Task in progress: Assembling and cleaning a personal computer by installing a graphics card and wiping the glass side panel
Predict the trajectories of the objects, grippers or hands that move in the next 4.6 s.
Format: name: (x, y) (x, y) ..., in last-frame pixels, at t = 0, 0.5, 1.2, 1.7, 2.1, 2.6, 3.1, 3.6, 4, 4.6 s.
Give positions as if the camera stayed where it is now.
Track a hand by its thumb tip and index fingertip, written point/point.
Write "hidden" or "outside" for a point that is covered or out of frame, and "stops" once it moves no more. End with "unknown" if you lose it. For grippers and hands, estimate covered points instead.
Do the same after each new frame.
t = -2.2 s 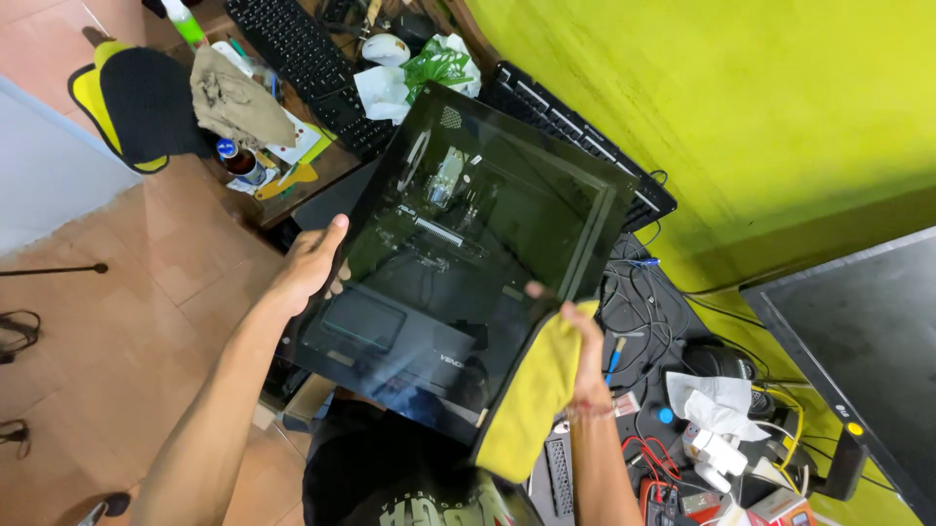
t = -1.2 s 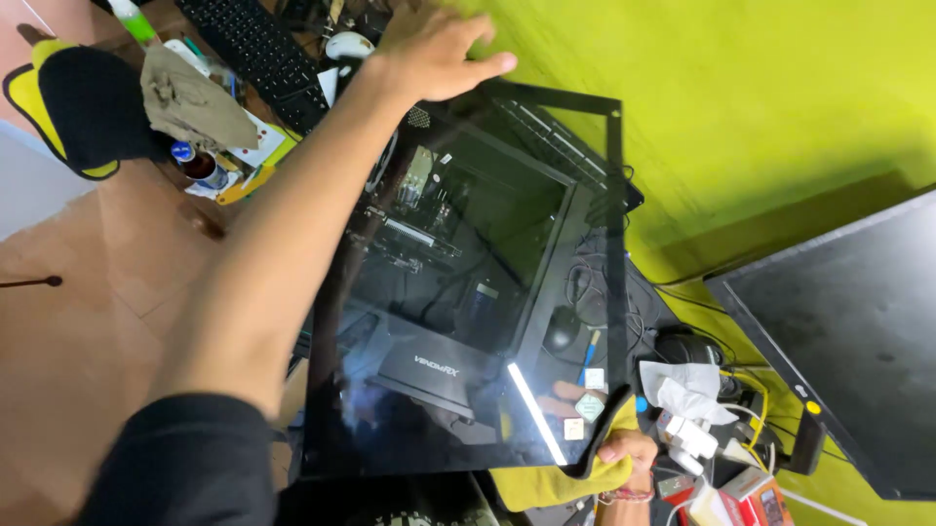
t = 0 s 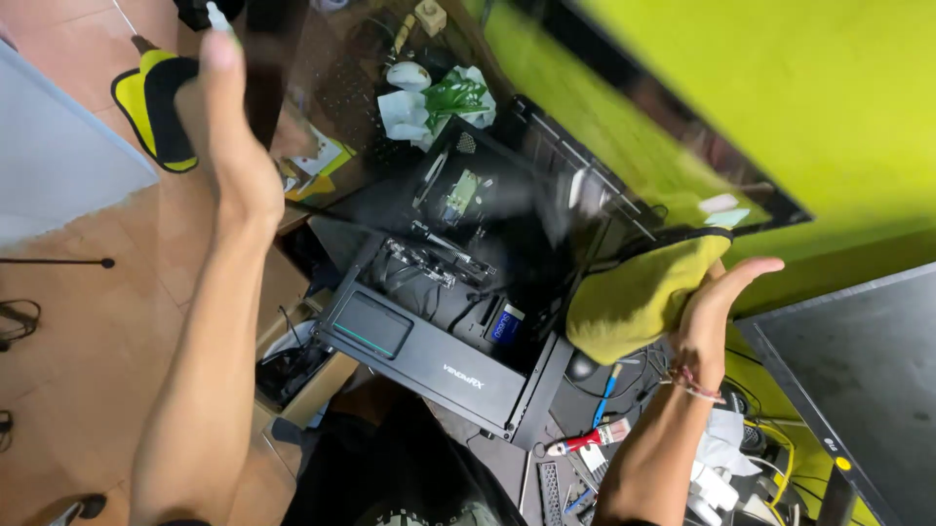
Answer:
glass side panel with black border: (475, 124) (462, 269) (459, 286) (465, 288) (465, 283) (457, 284) (451, 280) (437, 281) (438, 280) (446, 280)
yellow and grey microfiber cloth: (636, 297) (580, 280) (542, 273) (543, 273) (547, 285) (559, 290) (563, 292) (563, 291) (570, 288) (622, 302)
left hand: (223, 60)/(294, 129) (266, 284)/(317, 272) (403, 448)/(376, 349) (418, 431)/(399, 354) (429, 425)/(411, 356) (432, 426)/(414, 359) (432, 424)/(411, 355) (417, 415)/(423, 422) (418, 409)/(418, 434) (428, 412)/(424, 433)
right hand: (771, 264)/(708, 258) (733, 249)/(645, 190) (646, 218)/(579, 177) (635, 217)/(578, 181) (633, 221)/(600, 200) (608, 224)/(615, 252) (594, 234)/(607, 262) (583, 235)/(604, 257) (589, 241)/(606, 265) (686, 310)/(666, 340)

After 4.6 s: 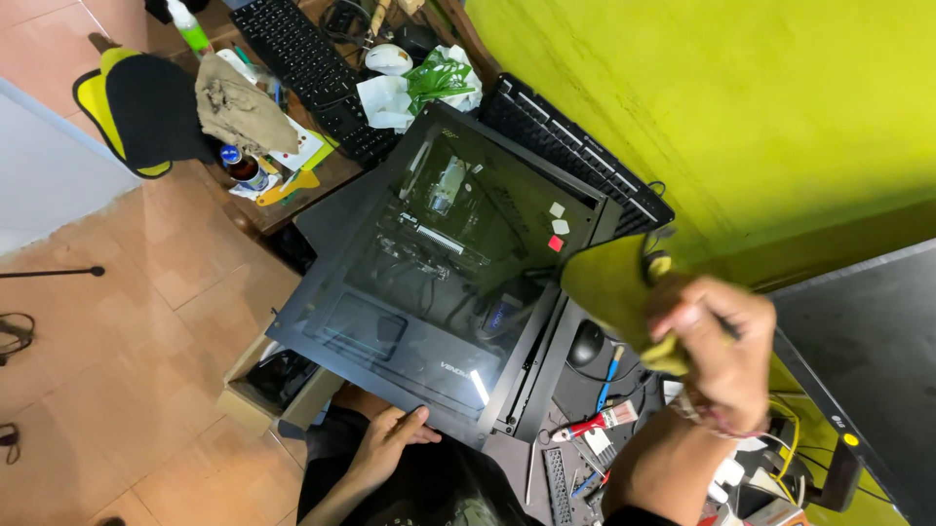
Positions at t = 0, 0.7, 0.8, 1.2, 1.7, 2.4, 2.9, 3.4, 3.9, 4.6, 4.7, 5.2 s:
yellow and grey microfiber cloth: (617, 295) (439, 295) (435, 295) (457, 315) (463, 244) (471, 359) (437, 261) (436, 249) (440, 279) (508, 183) (508, 205) (538, 243)
left hand: (425, 409)/(422, 430) (395, 396)/(384, 423) (386, 370)/(370, 391) (383, 321)/(374, 316) (311, 306)/(284, 288) (286, 311)/(289, 306) (287, 321)/(287, 310) (316, 313)/(286, 287) (427, 296)/(406, 245) (441, 237)/(408, 236) (447, 245)/(420, 235) (476, 217)/(480, 204)
right hand: (686, 301)/(665, 333) (508, 292)/(514, 260) (502, 291)/(512, 259) (511, 319)/(509, 317) (473, 242)/(480, 216) (469, 298)/(458, 294) (446, 243)/(458, 204) (414, 284)/(422, 279) (485, 207)/(476, 206) (611, 117)/(610, 114) (603, 121)/(603, 118) (544, 169)/(536, 177)

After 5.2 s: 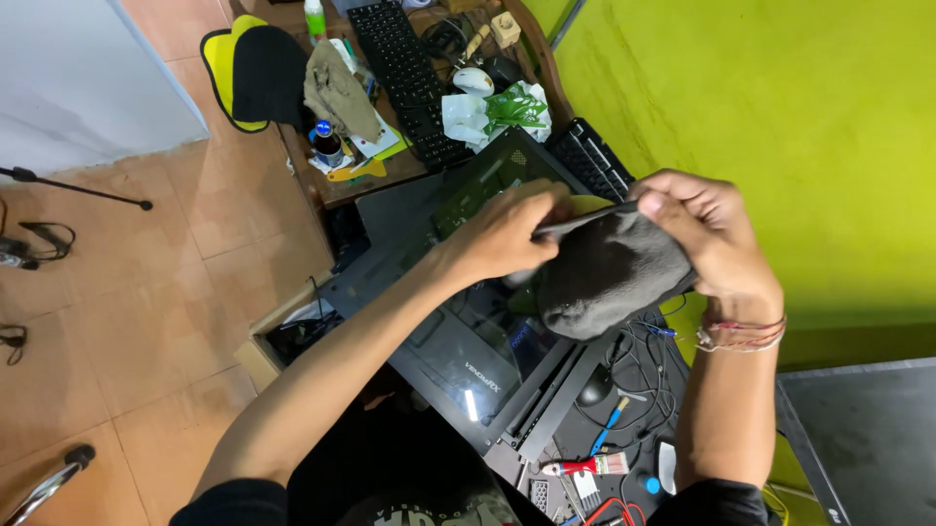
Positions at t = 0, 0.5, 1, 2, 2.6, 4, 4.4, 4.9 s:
glass side panel with black border: (483, 288) (483, 288) (481, 287) (492, 270) (491, 268) (510, 257) (512, 253) (510, 263)
yellow and grey microfiber cloth: (607, 267) (503, 257) (487, 292) (525, 296) (493, 315) (515, 188) (513, 177) (470, 286)
left hand: (551, 233)/(559, 222) (440, 268)/(454, 267) (409, 220)/(406, 230) (399, 214)/(402, 224) (419, 227)/(411, 210) (396, 239)/(390, 248) stops
right hand: (636, 203)/(625, 209) (564, 406)/(552, 373) (461, 297)/(478, 259) (507, 288)/(534, 264) (449, 314)/(462, 276) (504, 171)/(520, 136) (493, 147)/(504, 116) (449, 280)/(441, 240)

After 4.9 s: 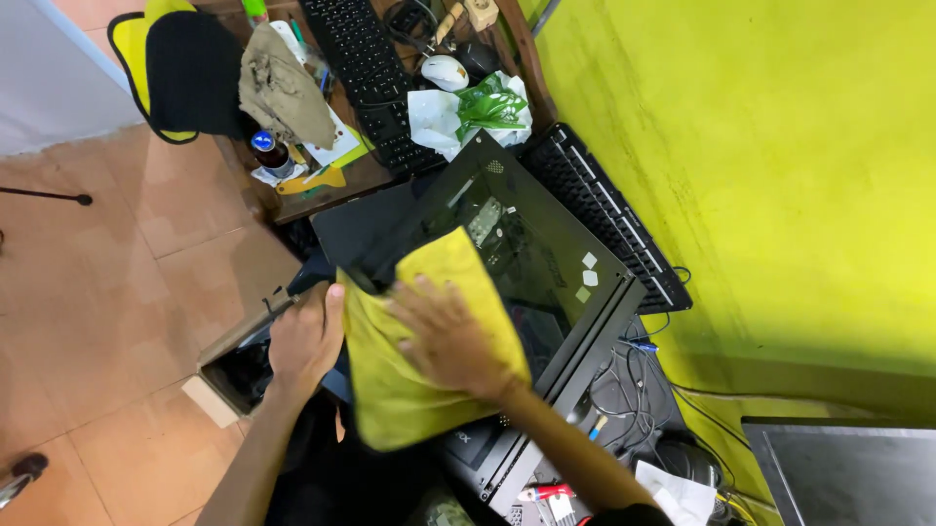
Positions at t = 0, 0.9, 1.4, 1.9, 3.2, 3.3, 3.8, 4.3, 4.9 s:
yellow and grey microfiber cloth: (429, 343) (423, 313) (354, 353) (427, 260) (358, 325) (317, 367) (423, 257) (371, 306) (331, 349)
left hand: (339, 290)/(334, 291) (276, 286)/(305, 288) (246, 310)/(306, 308) (231, 315)/(307, 312) (218, 315)/(286, 305) (214, 311)/(281, 306) (235, 314)/(302, 306) (215, 306)/(294, 305) (257, 323)/(289, 314)
right hand: (405, 336)/(394, 290) (405, 298)/(396, 260) (319, 358)/(305, 309) (400, 233)/(416, 189) (340, 327)/(333, 287) (273, 403)/(249, 356) (406, 233)/(401, 195) (334, 302)/(335, 257) (308, 318)/(298, 277)

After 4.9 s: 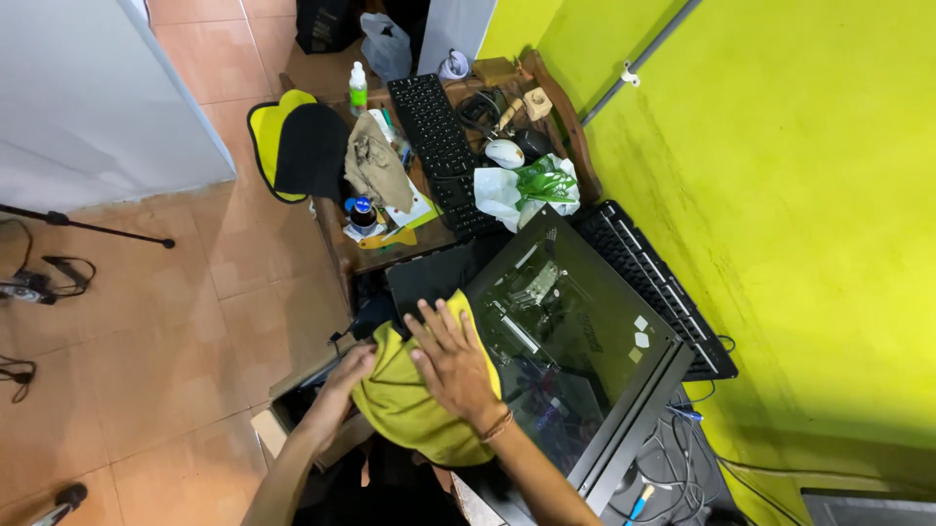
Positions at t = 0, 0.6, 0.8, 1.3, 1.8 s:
yellow and grey microfiber cloth: (429, 383) (463, 374) (487, 397) (561, 387) (600, 364)
left hand: (372, 355)/(388, 350) (441, 372)/(437, 326) (526, 411)/(523, 364) (600, 410)/(608, 362) (626, 371)/(640, 352)
right hand: (413, 353)/(405, 318) (466, 349)/(467, 310) (511, 377)/(524, 337) (631, 401)/(644, 374) (613, 396)/(637, 370)

